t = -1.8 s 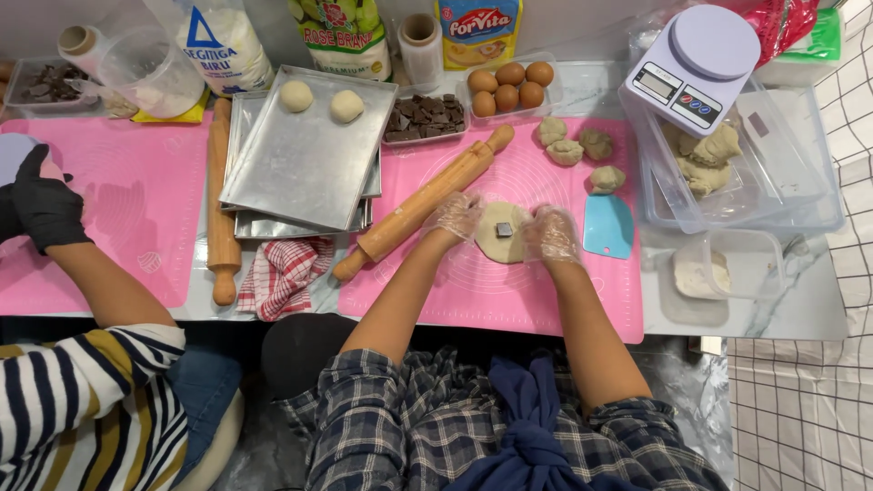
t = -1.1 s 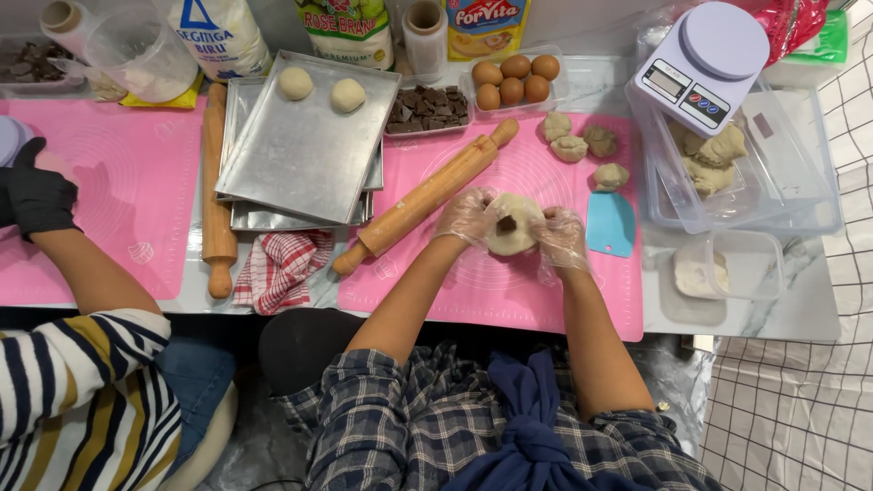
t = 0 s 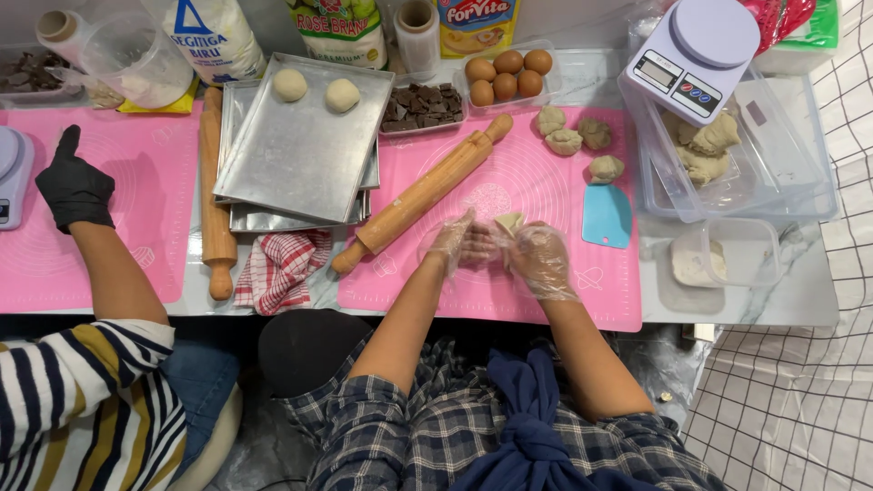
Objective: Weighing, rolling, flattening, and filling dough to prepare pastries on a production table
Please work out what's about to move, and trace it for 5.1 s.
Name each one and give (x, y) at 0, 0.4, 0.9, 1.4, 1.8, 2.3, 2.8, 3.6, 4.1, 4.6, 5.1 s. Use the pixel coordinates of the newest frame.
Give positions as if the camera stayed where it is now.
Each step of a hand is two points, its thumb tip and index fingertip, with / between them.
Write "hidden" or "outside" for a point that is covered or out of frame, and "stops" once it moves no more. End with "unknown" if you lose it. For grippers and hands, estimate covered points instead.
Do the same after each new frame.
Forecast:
left hand: (474, 211)/(487, 229) (467, 210)/(510, 200) (479, 210)/(514, 210) (488, 205)/(524, 201) (505, 213)/(533, 220) (505, 220)/(526, 229) (508, 213)/(529, 222) (501, 214)/(532, 218) (507, 210)/(536, 210) (508, 217)/(531, 213) (510, 213)/(539, 221)
right hand: (501, 241)/(517, 233) (502, 240)/(506, 229) (507, 236)/(510, 223) (519, 256)/(521, 251) (512, 250)/(509, 243) (518, 247)/(522, 253) (509, 255)/(507, 249) (504, 259)/(503, 241) (513, 238)/(516, 213) (492, 254)/(507, 247) (519, 266)/(522, 244)

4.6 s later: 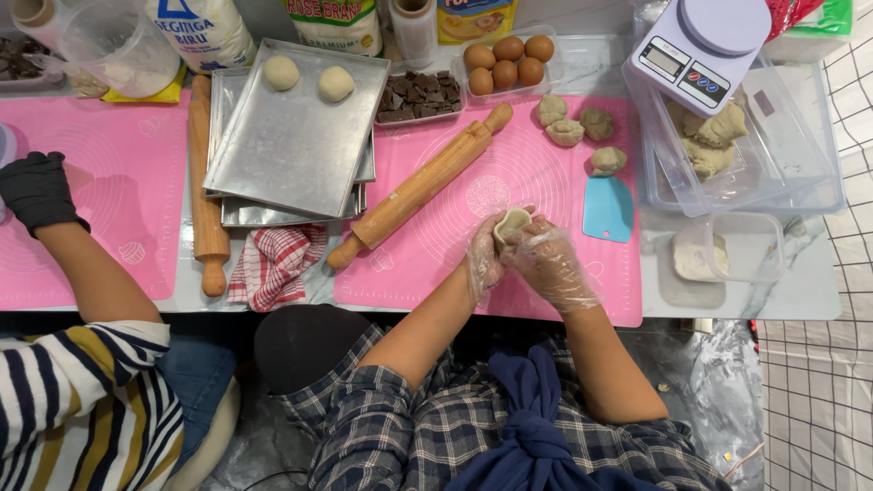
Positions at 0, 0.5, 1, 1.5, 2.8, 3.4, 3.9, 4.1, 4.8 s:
pale dough piece: (511, 226) (508, 234) (510, 237) stops
left hand: (507, 210)/(531, 206) (510, 207)/(539, 215) (515, 207)/(537, 228) (517, 213)/(538, 232) (516, 221)/(535, 227) (518, 219)/(536, 225) (511, 216)/(530, 226) (515, 215)/(534, 230) (505, 206)/(536, 223)
right hand: (491, 249)/(507, 241) (519, 262)/(522, 239) (519, 247)/(522, 239) (522, 247)/(527, 246) (517, 247)/(527, 229) (519, 243)/(522, 236) (510, 238)/(512, 238) stops

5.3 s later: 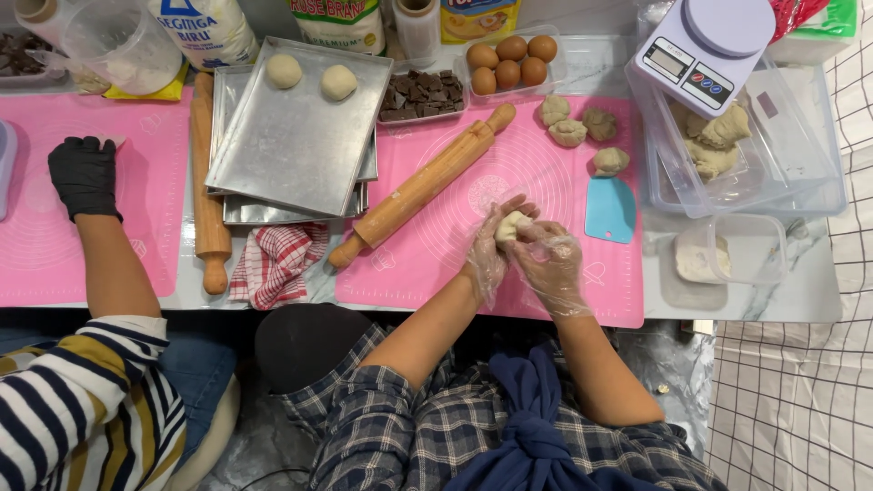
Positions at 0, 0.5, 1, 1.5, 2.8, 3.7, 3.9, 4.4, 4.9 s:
pale dough piece: (511, 229) (505, 232) (503, 233) (499, 234) (503, 252) (503, 239) (503, 235) (506, 235) (509, 240)
left hand: (495, 204)/(521, 195) (495, 209)/(519, 195) (487, 204)/(525, 203) (484, 204)/(508, 207) (517, 227)/(556, 213) (501, 196)/(537, 212) (493, 199)/(527, 211) (485, 205)/(533, 217) (483, 207)/(539, 213)
right hand: (502, 241)/(515, 231) (504, 240)/(516, 226) (501, 237)/(510, 228) (527, 231)/(533, 224) (527, 250)/(525, 237) (517, 240)/(517, 235) (500, 243)/(512, 235) (505, 244)/(516, 241) (507, 244)/(512, 235)

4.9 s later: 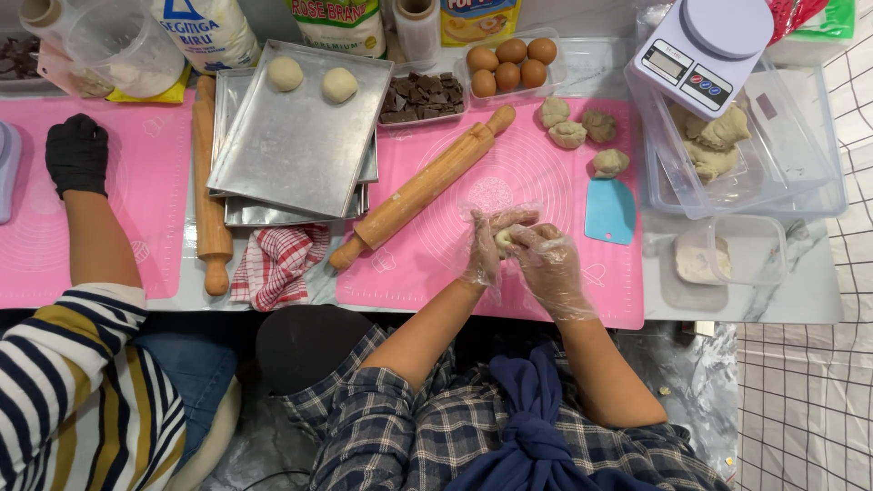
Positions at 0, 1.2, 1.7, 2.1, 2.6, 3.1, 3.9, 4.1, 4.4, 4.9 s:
left hand: (481, 207)/(537, 213) (478, 202)/(530, 210) (493, 202)/(537, 216) (496, 209)/(522, 214) stops
right hand: (505, 244)/(510, 235) (507, 239)/(511, 237) (506, 228)/(510, 232) (519, 236)/(521, 236) (516, 238)/(520, 239) (522, 231)/(521, 239) (509, 232)/(514, 236) (511, 234)/(517, 240) stops

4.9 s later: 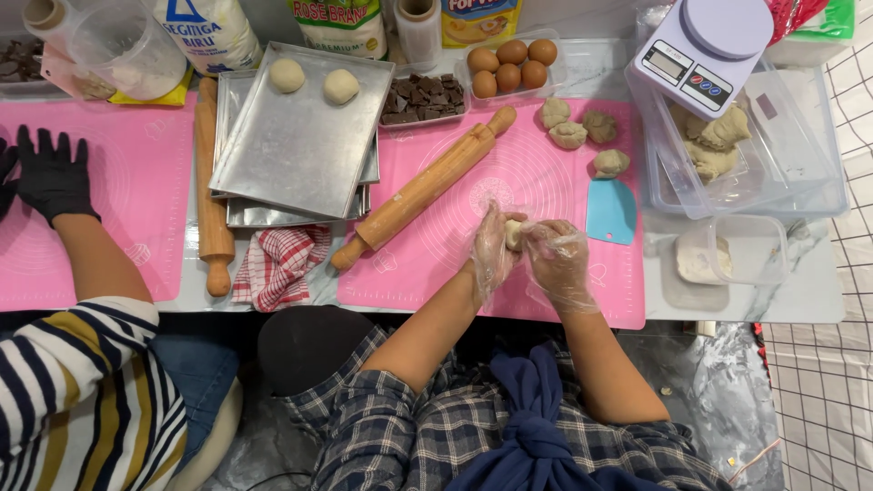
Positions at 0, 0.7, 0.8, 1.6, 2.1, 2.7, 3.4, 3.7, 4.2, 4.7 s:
pale dough piece: (514, 235) (516, 233) (514, 230) (516, 233) (514, 228) (504, 228) (497, 248) (501, 246) (500, 243) (504, 255)
left hand: (488, 205)/(521, 219) (500, 205)/(524, 212) (500, 203)/(524, 211) (522, 224)/(530, 198) (497, 201)/(523, 199) (502, 223)/(521, 189) (484, 236)/(534, 189) (497, 206)/(540, 201) (479, 192)/(544, 210) (487, 192)/(552, 238)
right hand: (520, 234)/(524, 230) (520, 235)/(527, 236) (514, 236)/(522, 233) (525, 232)/(531, 229) (519, 231)/(527, 236) (521, 241)/(532, 231) (510, 256)/(513, 244) (508, 247)/(509, 244) (513, 257)/(519, 238) (510, 255)/(510, 238)

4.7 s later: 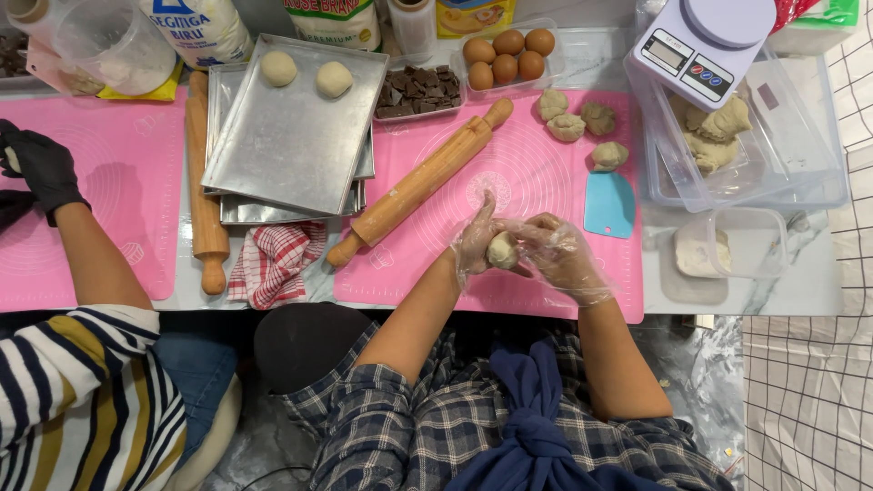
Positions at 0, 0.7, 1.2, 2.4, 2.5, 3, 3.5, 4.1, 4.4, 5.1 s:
pale dough piece: (502, 250) (505, 246) (507, 233) (509, 234) (509, 235) (506, 228) (504, 227) (504, 229) (502, 239) (503, 245)
left hand: (484, 185)/(550, 231) (494, 187)/(537, 227) (510, 200)/(526, 213) (519, 212)/(523, 210) (525, 212)/(529, 211) (506, 192)/(529, 202) (499, 192)/(519, 206) (481, 186)/(532, 189) (490, 188)/(541, 201) (500, 193)/(546, 204)
right hand: (508, 249)/(508, 232) (508, 246)/(511, 233) (506, 237)/(517, 223) (513, 234)/(514, 225) (511, 235)/(514, 226) (522, 234)/(523, 226) (511, 231)/(515, 230) (508, 234)/(512, 232) (509, 241)/(513, 235) (513, 243)/(518, 234)

